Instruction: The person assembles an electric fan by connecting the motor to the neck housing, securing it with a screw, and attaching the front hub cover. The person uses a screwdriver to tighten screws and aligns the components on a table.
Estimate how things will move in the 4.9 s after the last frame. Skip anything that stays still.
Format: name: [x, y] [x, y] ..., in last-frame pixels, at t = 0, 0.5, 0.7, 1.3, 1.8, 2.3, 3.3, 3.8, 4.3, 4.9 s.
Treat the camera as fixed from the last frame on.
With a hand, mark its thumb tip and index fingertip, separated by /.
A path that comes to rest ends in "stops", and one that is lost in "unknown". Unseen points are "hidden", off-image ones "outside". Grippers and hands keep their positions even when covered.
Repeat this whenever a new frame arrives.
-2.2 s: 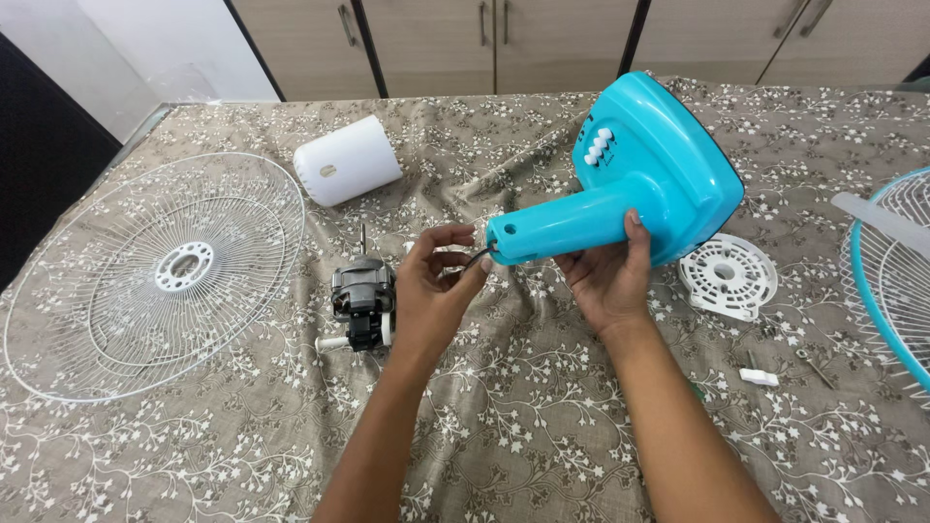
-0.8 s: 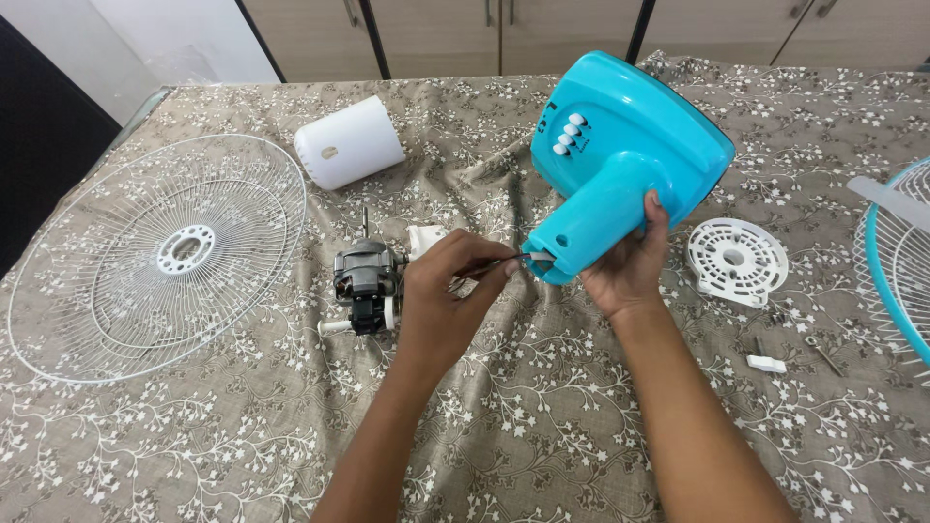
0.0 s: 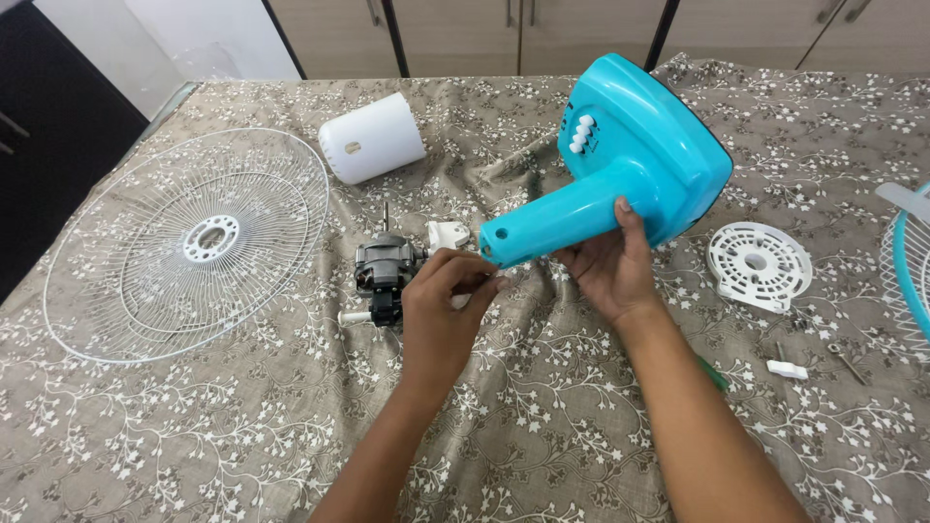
turquoise fan base with neck: [622, 182] [610, 185] [610, 183] [608, 185] [607, 183] [609, 185] [603, 185] [617, 185] [611, 186] [605, 198]
fan motor with white bracket: [385, 276] [385, 276] [385, 276] [385, 276] [385, 276] [385, 276] [385, 276] [392, 280] [373, 295] [369, 302]
left hand: [503, 282]/[492, 268] [488, 267]/[459, 250] [486, 281]/[455, 248] [470, 276]/[467, 266] [462, 318]/[438, 273] [452, 309]/[446, 299] [397, 210]/[386, 202] [440, 266]/[435, 228] [431, 275]/[408, 219] [439, 282]/[419, 221]
right hand: [627, 202]/[576, 191] [608, 200]/[569, 194] [608, 201]/[570, 192] [604, 204]/[566, 197] [604, 201]/[566, 195] [607, 202]/[566, 197] [594, 207]/[563, 198] [602, 205]/[574, 196] [591, 209]/[570, 194] [577, 219]/[565, 205]

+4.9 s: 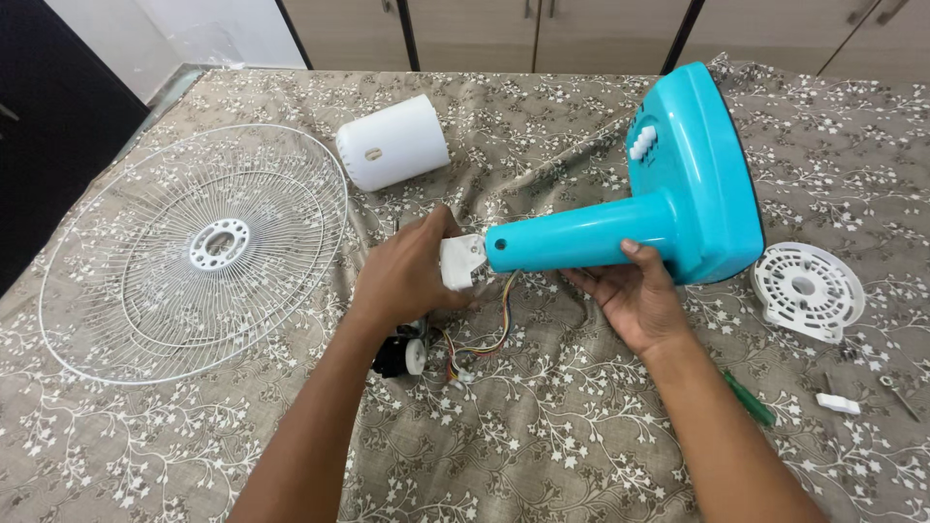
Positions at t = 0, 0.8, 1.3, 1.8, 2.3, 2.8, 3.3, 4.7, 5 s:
turquoise fan base with neck: [654, 218] [655, 215] [660, 214] [658, 217] [640, 218] [634, 217] [629, 219] [608, 205] [606, 208]
fan motor with white bracket: [404, 331] [403, 331] [402, 335] [401, 338] [399, 343] [404, 347] [406, 350] [423, 350] [421, 352]
left hand: [472, 303]/[450, 236] [464, 309]/[445, 242] [464, 313]/[445, 246] [467, 314]/[448, 245] [466, 319]/[443, 253] [464, 322]/[443, 252] [481, 310]/[445, 234] [475, 302]/[452, 241] [475, 305]/[449, 245]
right hand: [626, 242]/[605, 221] [623, 248]/[599, 211] [623, 242]/[601, 210] [625, 240]/[602, 209] [606, 248]/[584, 219] [597, 248]/[576, 222] [593, 247]/[570, 226] [873, 416]/[875, 394] [913, 392]/[915, 374]

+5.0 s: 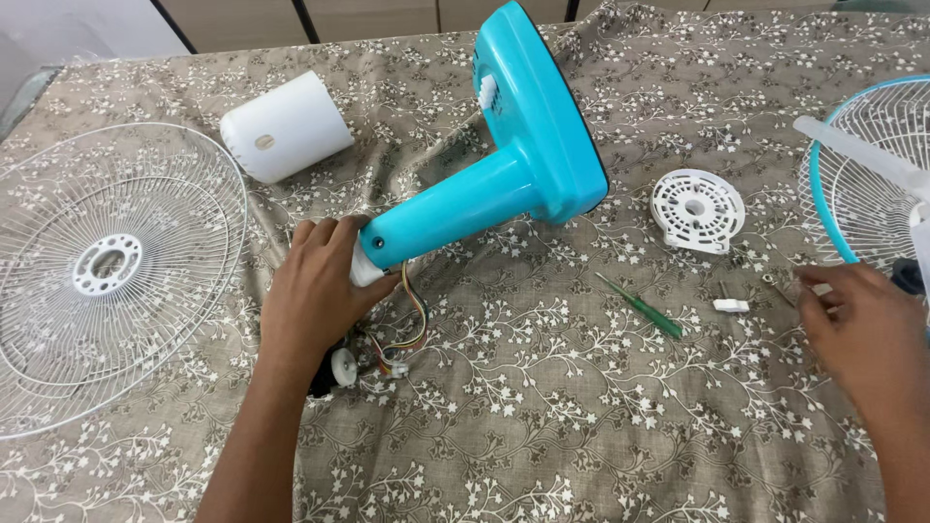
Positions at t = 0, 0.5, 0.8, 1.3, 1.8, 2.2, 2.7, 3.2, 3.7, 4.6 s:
long metal bolt: [782, 295] [729, 267] [686, 244] hidden hidden hidden hidden [376, 240] hidden hidden
left hand: [399, 286]/[361, 229] [397, 285]/[358, 229] [395, 283]/[358, 228] [394, 282]/[352, 219] [395, 279]/[350, 221] [389, 275]/[352, 223] [390, 269]/[350, 216] [389, 277]/[350, 222] [386, 282]/[349, 227] [390, 272]/[352, 225]
right hand: [803, 294]/[804, 278] [774, 297]/[777, 269] [686, 253]/[686, 233] [426, 295]/[417, 283] [421, 301]/[417, 275] [421, 297]/[416, 273] [423, 292]/[411, 276] [378, 247]/[371, 231] [380, 262]/[375, 241] [762, 282]/[757, 263]

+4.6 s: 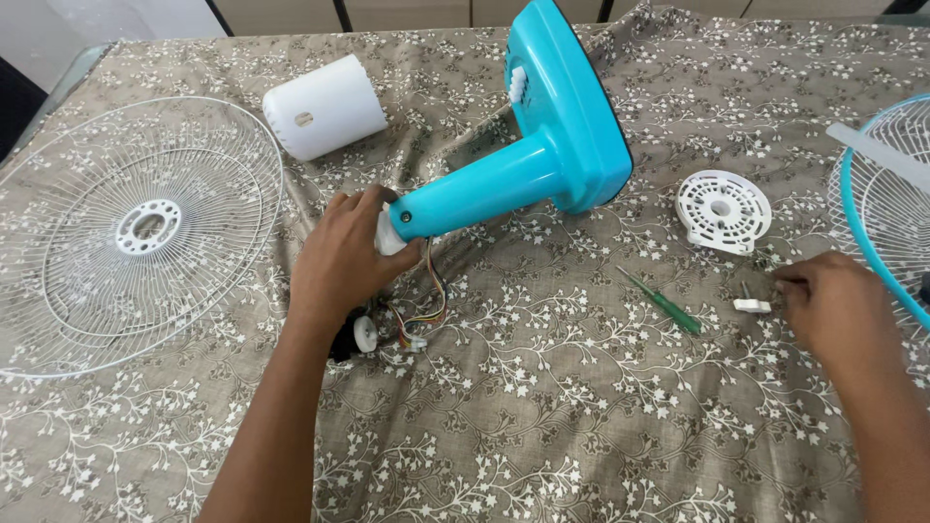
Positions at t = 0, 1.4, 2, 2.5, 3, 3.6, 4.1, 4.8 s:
turquoise fan base with neck: [542, 157] [540, 147] [534, 145] [494, 89] [495, 79] [490, 75] stops
fan motor with white bracket: [359, 318] [359, 318] [357, 316] [321, 280] stops
left hand: [419, 248]/[387, 201] [413, 261]/[403, 208] [412, 255]/[400, 210] [383, 225]/[371, 188] [376, 221]/[370, 184] stops
right hand: [786, 288]/[781, 269] [440, 252]/[436, 240] [439, 248]/[436, 236] [409, 217]/[406, 208] [410, 216]/[409, 201] [403, 210]/[401, 201] [396, 203]/[391, 211] [396, 211]/[398, 212]

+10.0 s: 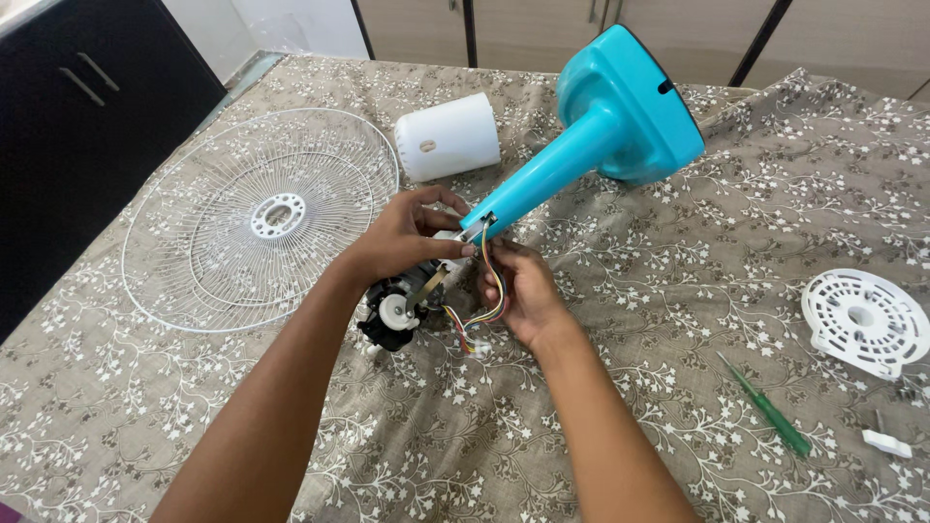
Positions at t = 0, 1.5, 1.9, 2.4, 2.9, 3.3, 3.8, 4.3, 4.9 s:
turquoise fan base with neck: [599, 131] [600, 135] [599, 133] [594, 132] [600, 133] [598, 127] [613, 144] [623, 172] [624, 170]
fan motor with white bracket: [401, 299] [404, 305] [402, 305] [400, 303] [397, 304] [399, 304] [408, 314] stops
left hand: [466, 252]/[464, 216] [467, 256]/[468, 221] [466, 256]/[467, 219] [464, 258]/[463, 221] [463, 258]/[461, 216] [464, 256]/[463, 212] [475, 268]/[471, 223] stops
right hand: [495, 240]/[486, 250] [486, 250]/[482, 256] [493, 243]/[486, 257] [493, 242]/[492, 260] [497, 247]/[486, 247] [489, 246]/[488, 241] [508, 229]/[504, 217] [500, 261]/[497, 245] [498, 264]/[491, 260]

